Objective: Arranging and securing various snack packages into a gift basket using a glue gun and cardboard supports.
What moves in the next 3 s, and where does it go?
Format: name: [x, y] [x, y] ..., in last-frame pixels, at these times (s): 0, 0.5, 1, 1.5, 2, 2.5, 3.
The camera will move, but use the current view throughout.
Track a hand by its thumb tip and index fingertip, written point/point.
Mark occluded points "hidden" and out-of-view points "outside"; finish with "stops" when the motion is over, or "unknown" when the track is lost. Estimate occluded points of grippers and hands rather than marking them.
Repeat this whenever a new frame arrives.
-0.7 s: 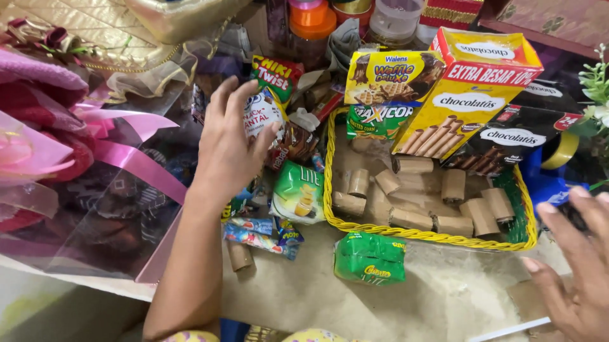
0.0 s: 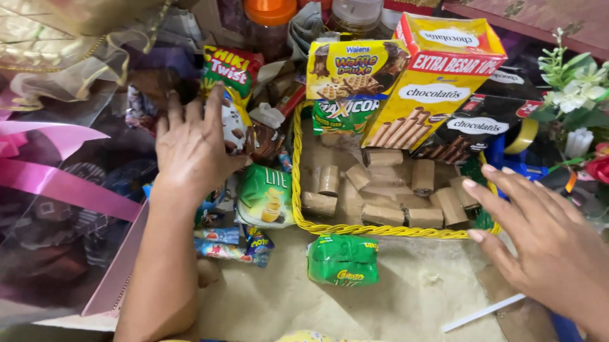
white, brown and yellow snack bag: [233, 123] [269, 126] [300, 156] [309, 168] [327, 179] [343, 165] [366, 180]
brown cardboard roll: [383, 158] [383, 158] [383, 158] [378, 161] [382, 192] hidden hidden
left hand: [249, 160]/[216, 84] [288, 154]/[248, 77] [316, 167]/[290, 111] [320, 168]/[298, 128] [333, 169]/[314, 140] [354, 175]/[319, 129] [361, 203]/[351, 140]
right hand: [475, 234]/[469, 183] [464, 182]/[469, 162] [424, 186]/[429, 164] [384, 178]/[381, 150] [400, 195]/[391, 185] [353, 199]/[355, 162] [397, 207]/[393, 146]

